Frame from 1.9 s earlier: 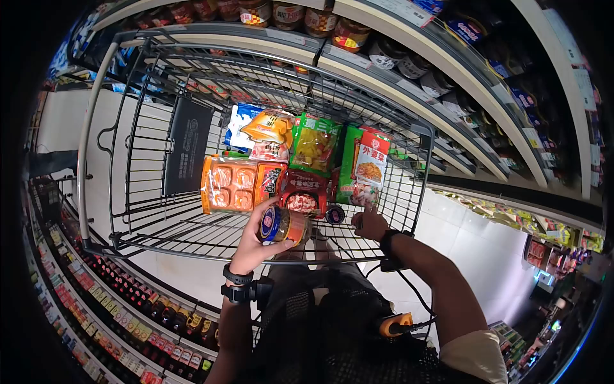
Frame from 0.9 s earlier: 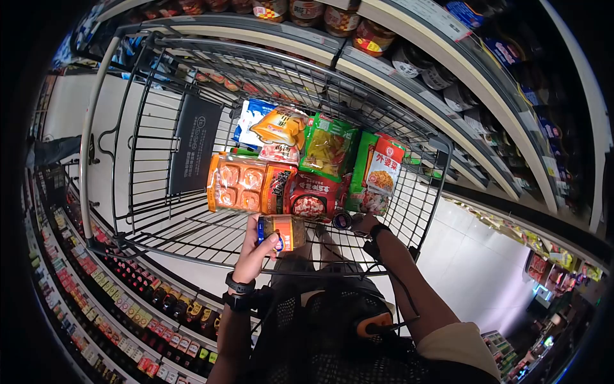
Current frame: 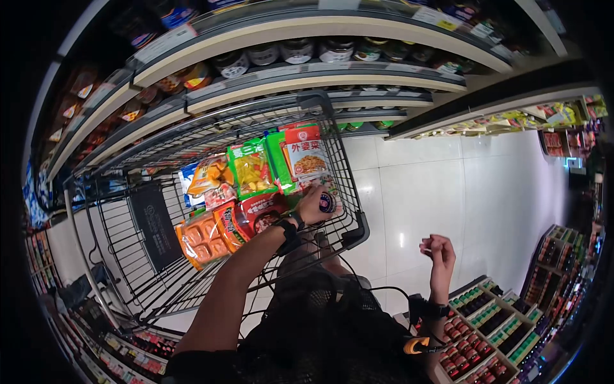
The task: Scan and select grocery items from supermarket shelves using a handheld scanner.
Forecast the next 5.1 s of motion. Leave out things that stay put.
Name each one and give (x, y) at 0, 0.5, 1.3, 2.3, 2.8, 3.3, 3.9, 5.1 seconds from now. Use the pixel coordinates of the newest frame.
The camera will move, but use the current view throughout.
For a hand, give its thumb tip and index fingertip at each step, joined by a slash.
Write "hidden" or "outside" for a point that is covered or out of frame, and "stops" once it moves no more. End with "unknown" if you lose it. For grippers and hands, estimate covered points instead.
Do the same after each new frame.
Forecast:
metal shopping cart: (223, 202) (223, 202) (223, 202) (210, 195) (210, 200) (214, 205) (204, 200) (204, 205)
left hand: (331, 211)/(328, 187) (334, 214)/(335, 190) (321, 208)/(324, 192) (252, 266)/(251, 260) (236, 295)/(230, 280) (227, 288)/(220, 285) (215, 291)/(208, 290) (206, 289)/(200, 286)
right hand: (436, 238)/(432, 234) (425, 260)/(422, 256) (400, 256)/(399, 253) (342, 190)/(348, 184) (345, 187)/(339, 185) (341, 189)/(336, 187) (327, 198)/(321, 195) (314, 223)/(311, 219)

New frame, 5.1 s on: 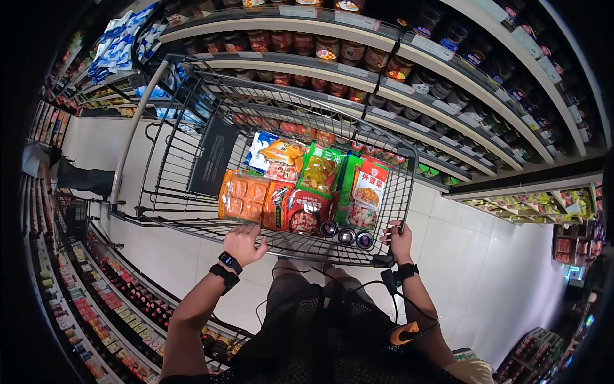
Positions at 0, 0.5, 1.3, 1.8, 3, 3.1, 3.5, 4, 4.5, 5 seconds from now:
metal shopping cart: (269, 173) (253, 168) (253, 157) (260, 167) (253, 175) (252, 173) (242, 172) (224, 171) (216, 166) (214, 169)
left hand: (263, 237)/(256, 231) (248, 235)/(243, 231) (250, 227)/(243, 224) (257, 244)/(254, 237) (246, 231)/(242, 233) (243, 229)/(239, 230) (230, 223)/(226, 225) (213, 219)/(210, 220) (200, 214)/(197, 214) (193, 212)/(191, 212)
right hand: (393, 224)/(390, 221) (382, 225)/(380, 222) (374, 218)/(371, 215) (379, 220)/(376, 216) (359, 206)/(357, 202) (355, 207)/(353, 203) (339, 202)/(338, 198) (324, 198)/(323, 197) (310, 198)/(310, 196) (300, 195)/(299, 194)

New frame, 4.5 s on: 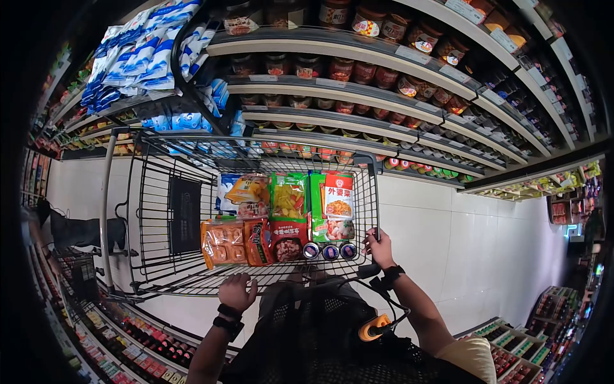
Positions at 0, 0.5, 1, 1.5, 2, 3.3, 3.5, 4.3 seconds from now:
metal shopping cart: (246, 213) (244, 215) (221, 214) (196, 215) (190, 213) (149, 195) (146, 193) (133, 189)
left hand: (253, 278)/(248, 278) (241, 276)/(237, 276) (225, 274)/(220, 277) (203, 274)/(200, 274) (188, 269)/(187, 269) (145, 252)/(145, 251) (142, 249)/(141, 249) (127, 240)/(127, 240)
right hand: (369, 233)/(368, 231) (359, 232)/(358, 231) (341, 240)/(341, 236) (318, 240)/(317, 238) (300, 240)/(299, 239) (237, 233)/(238, 230) (232, 232)/(233, 229) (205, 227)/(207, 223)

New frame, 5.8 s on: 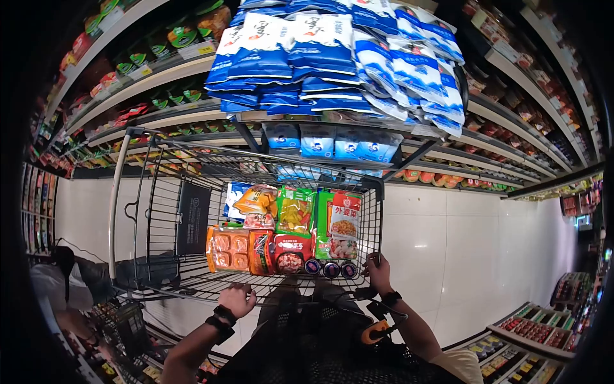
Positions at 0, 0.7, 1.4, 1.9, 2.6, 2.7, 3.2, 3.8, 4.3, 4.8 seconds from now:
metal shopping cart: (251, 221) (212, 210) (198, 210) (197, 208) (198, 208) (198, 207) (199, 205) (195, 207) (173, 208) (158, 205)
left hand: (253, 291)/(249, 290) (221, 289)/(220, 285) (204, 279)/(201, 278) (204, 277)/(200, 276) (204, 276)/(201, 275) (204, 275)/(201, 274) (205, 274)/(202, 272) (200, 278)/(200, 274) (175, 273)/(173, 272) (159, 264)/(157, 263)
right hand: (369, 258)/(369, 255) (339, 254)/(338, 254) (326, 249)/(324, 248) (323, 247)/(322, 247) (323, 244)/(321, 243) (323, 243)/(322, 243) (322, 241)/(320, 241) (312, 248)/(313, 246) (282, 250)/(281, 250) (256, 245)/(255, 243)

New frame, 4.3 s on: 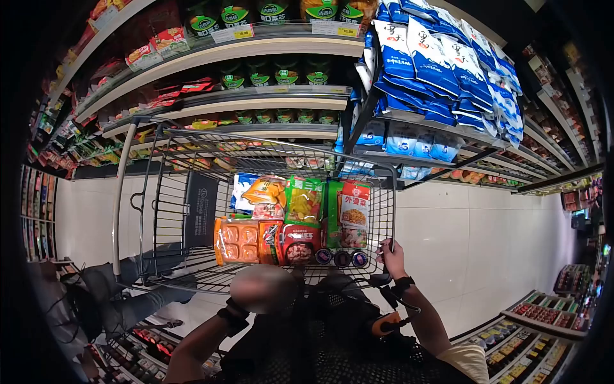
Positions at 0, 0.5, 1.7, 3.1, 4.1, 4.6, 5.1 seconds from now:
metal shopping cart: (257, 206) (233, 204) (205, 191) (189, 188) (188, 182) stops
left hand: (268, 283)/(265, 282) (243, 275)/(238, 274) (212, 256)/(210, 257) (202, 246)/(201, 247) (201, 244)/(199, 246) stops
right hand: (384, 242)/(382, 241) (360, 239)/(357, 238) (326, 220)/(325, 218) (316, 200)/(315, 200) (312, 195)/(311, 197) stops

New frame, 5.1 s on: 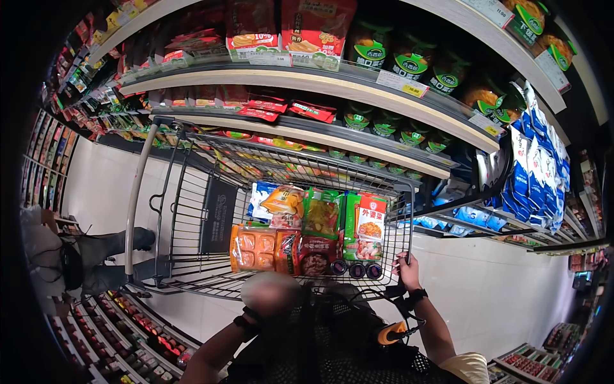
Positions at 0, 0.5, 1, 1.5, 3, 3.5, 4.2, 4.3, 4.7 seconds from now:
metal shopping cart: (275, 215) (267, 212) (231, 210) (215, 208) (188, 196) (160, 186) (144, 180) (140, 178) (131, 174)
left hand: (288, 290)/(283, 289) (277, 287)/(271, 286) (239, 287)/(240, 281) (219, 275)/(215, 272) (106, 196)/(98, 193) (104, 193)/(103, 197) (96, 185)/(97, 192) (94, 184)/(96, 192) (90, 181)/(91, 187)
right hand: (400, 255)/(398, 254) (391, 259)/(389, 256) (362, 260)/(359, 258) (340, 258)/(339, 256) (280, 246)/(277, 244) (270, 239)/(268, 237) (243, 226)/(241, 224) (238, 225)/(237, 224) (221, 216)/(221, 214)

